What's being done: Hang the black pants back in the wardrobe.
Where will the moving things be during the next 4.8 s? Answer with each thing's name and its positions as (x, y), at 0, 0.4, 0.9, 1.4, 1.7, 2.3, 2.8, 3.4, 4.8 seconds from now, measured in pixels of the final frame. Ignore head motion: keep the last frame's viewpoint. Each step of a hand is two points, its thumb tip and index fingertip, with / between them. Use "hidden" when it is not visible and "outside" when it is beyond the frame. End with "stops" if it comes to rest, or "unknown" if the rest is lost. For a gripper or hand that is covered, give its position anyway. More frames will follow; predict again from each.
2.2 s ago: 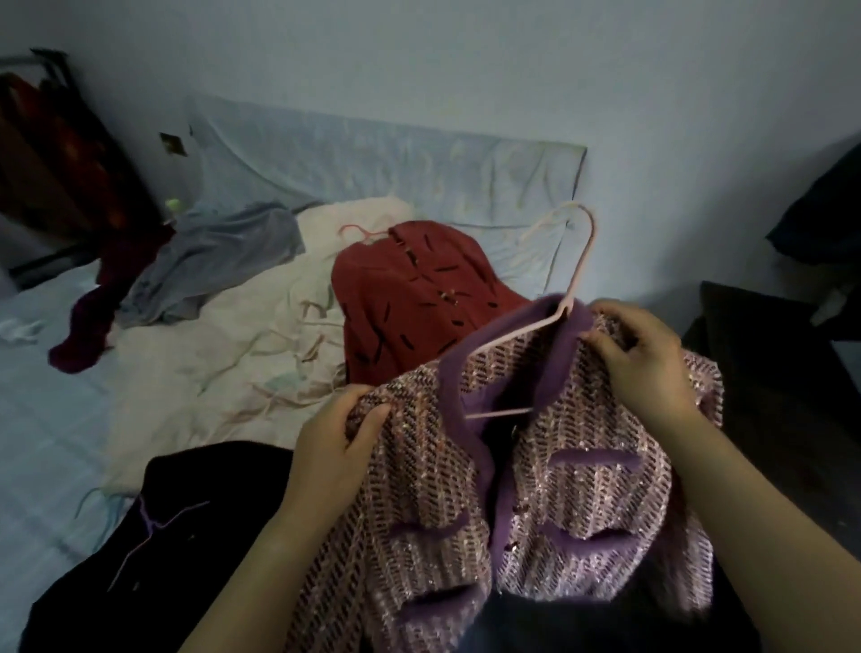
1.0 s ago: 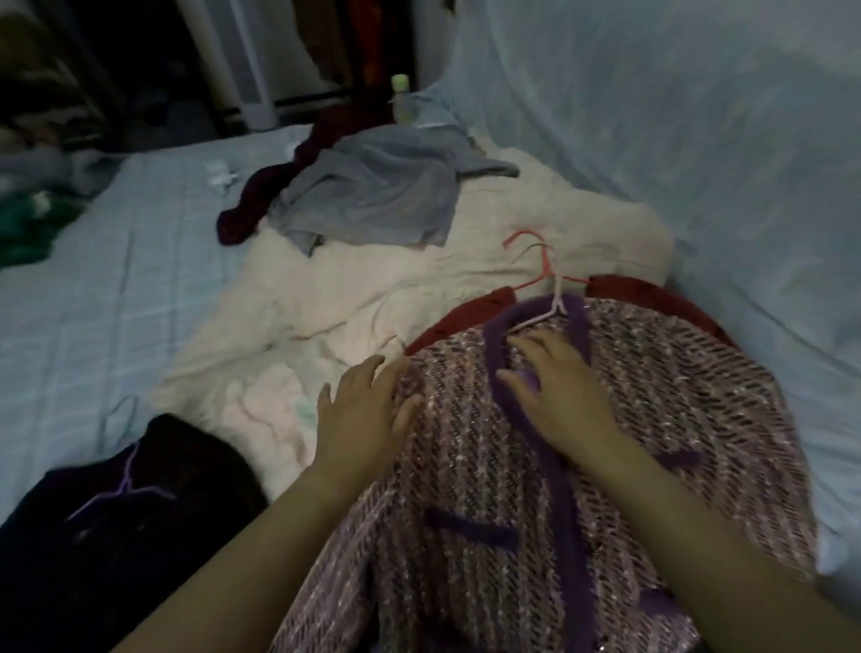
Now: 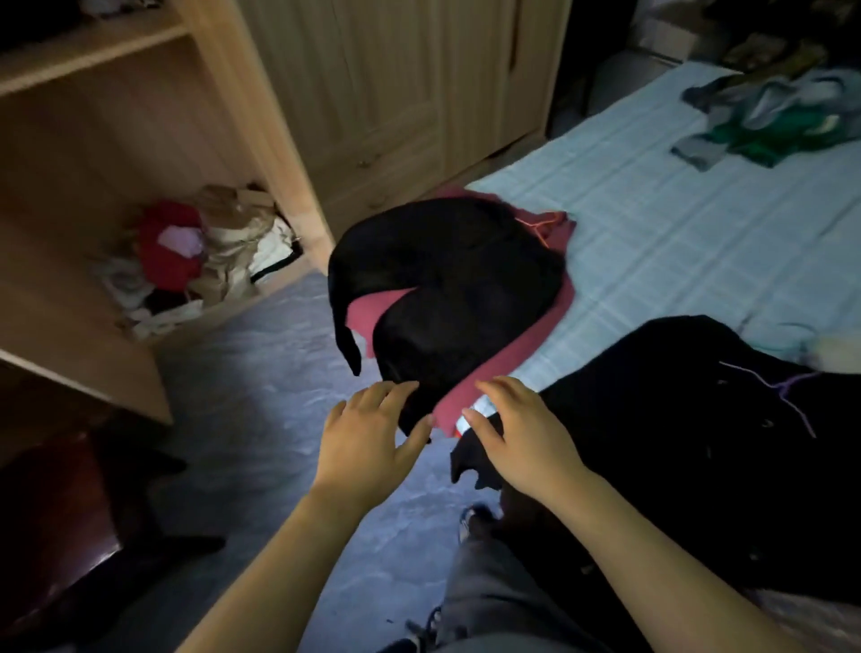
black pants on an orange hanger: (451, 289) (451, 289) (451, 289) (456, 300) (456, 294) (428, 285) (499, 413) (675, 429) (678, 419)
left hand: (430, 414)/(413, 385) (399, 256)/(393, 259) (457, 191)/(460, 197) (498, 204)/(505, 207) (507, 200)/(500, 211) (460, 178)/(467, 188) (537, 296)/(540, 302) (761, 286)/(761, 291) (544, 231)/(538, 233)
right hand: (466, 410)/(476, 376) (425, 261)/(438, 254) (511, 231)/(526, 235) (534, 248)/(546, 252) (538, 233)/(537, 235) (500, 248)/(506, 237) (607, 457)/(634, 432) outside (579, 250)/(588, 259)

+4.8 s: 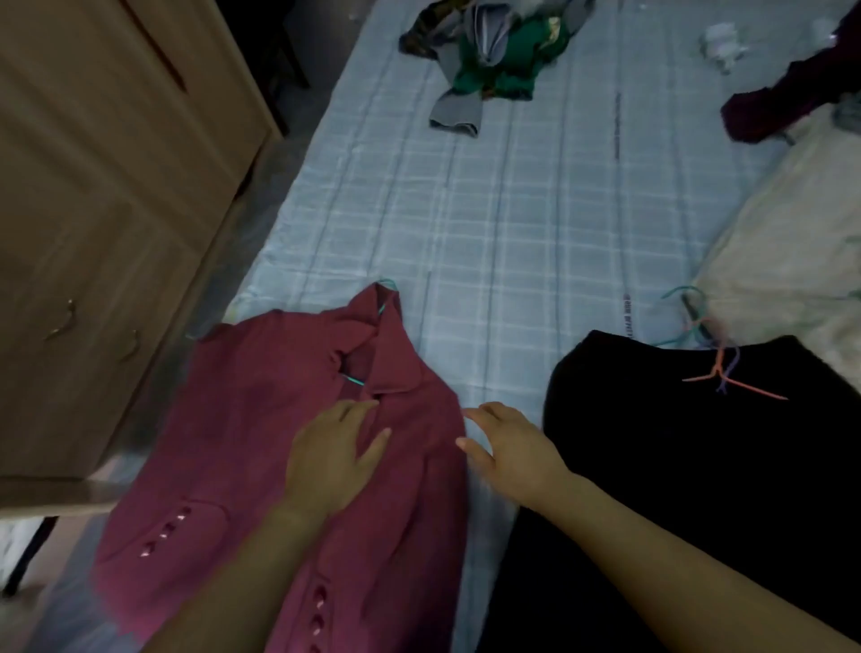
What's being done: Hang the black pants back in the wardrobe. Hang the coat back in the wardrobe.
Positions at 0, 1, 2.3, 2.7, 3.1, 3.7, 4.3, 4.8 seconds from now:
maroon coat on a teal hanger: (303, 471) (304, 425) hidden hidden hidden outside outside outside
left hand: (384, 431)/(373, 412) (305, 340)/(302, 352) unknown
right hand: (454, 436)/(463, 407) (385, 379)/(395, 367) unknown

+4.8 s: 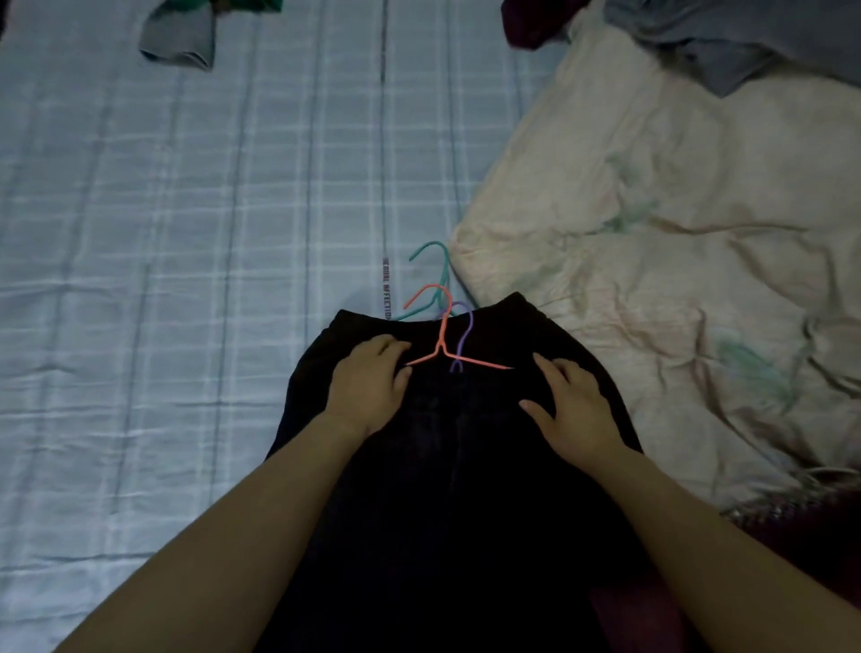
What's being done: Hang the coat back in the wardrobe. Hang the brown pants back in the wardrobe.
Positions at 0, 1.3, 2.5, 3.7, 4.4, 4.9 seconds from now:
black pants on an orange hanger: (444, 512) outside hidden hidden hidden hidden

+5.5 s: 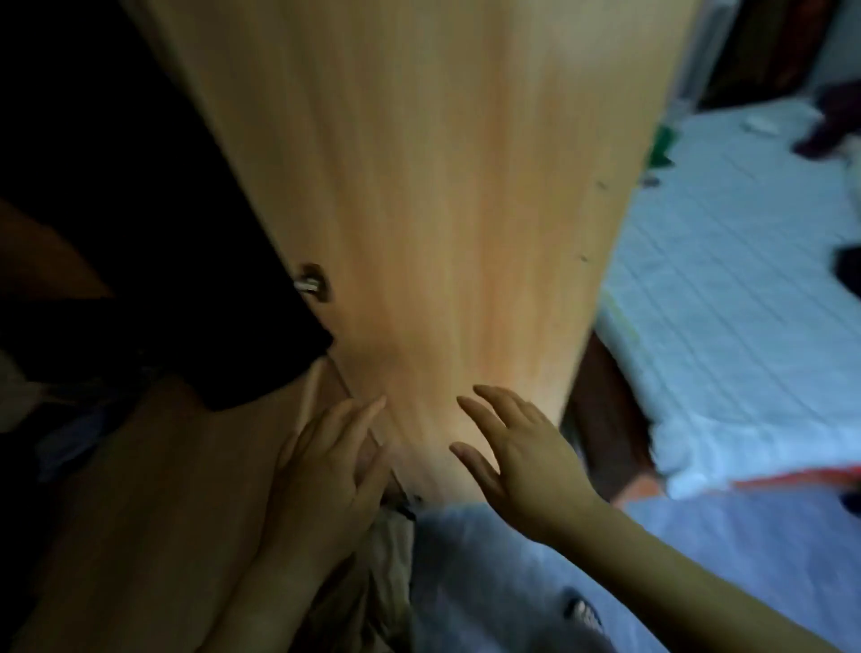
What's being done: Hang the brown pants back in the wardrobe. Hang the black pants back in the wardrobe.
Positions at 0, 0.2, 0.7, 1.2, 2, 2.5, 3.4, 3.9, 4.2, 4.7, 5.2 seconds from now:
black drawstring pants on a purple hanger: hidden outside outside outside outside outside outside outside outside outside (250, 404)
left hand: (391, 442)/(386, 401) (591, 482)/(565, 446) outside outside outside outside outside outside outside outside unknown
right hand: (451, 439)/(459, 407) (639, 482)/(635, 471) outside outside outside outside outside outside outside outside unknown

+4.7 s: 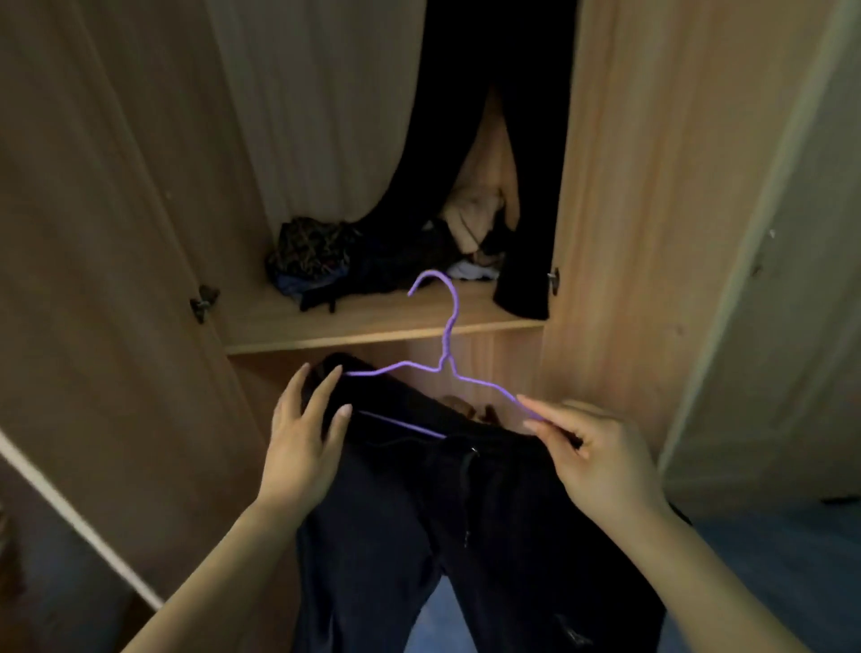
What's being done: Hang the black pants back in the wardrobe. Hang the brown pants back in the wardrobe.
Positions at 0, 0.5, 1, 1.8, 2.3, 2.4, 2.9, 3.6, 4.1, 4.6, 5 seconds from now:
black drawstring pants on a purple hanger: (457, 539) (408, 196) (402, 1) outside outside stops
left hand: (347, 406)/(339, 365) (327, 93)/(305, 65) outside outside outside outside (417, 139)/(428, 118) (459, 385)/(488, 387) outside unknown
right hand: (532, 423)/(521, 396) (461, 60)/(446, 36) outside outside outside outside (469, 195)/(485, 198) (460, 402)/(489, 422) outside unknown

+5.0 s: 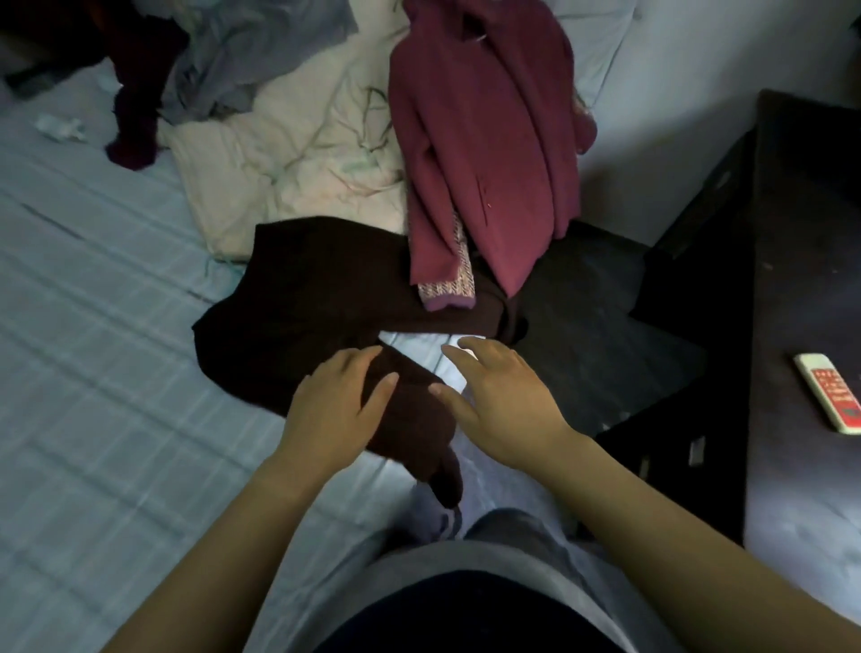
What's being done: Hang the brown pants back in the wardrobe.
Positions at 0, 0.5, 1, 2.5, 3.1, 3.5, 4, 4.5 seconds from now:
brown pants on a teal hanger: (336, 316) (336, 316) (336, 316) (327, 283) (377, 487) outside hidden hidden
left hand: (391, 372)/(376, 346) (301, 234)/(284, 248) (277, 257)/(266, 280) (226, 204)/(228, 219) (206, 589)/(213, 601) unknown
right hand: (434, 384)/(444, 346) (332, 208)/(327, 199) (275, 236)/(255, 218) (286, 188)/(269, 195) (261, 397)/(219, 409) outside unknown

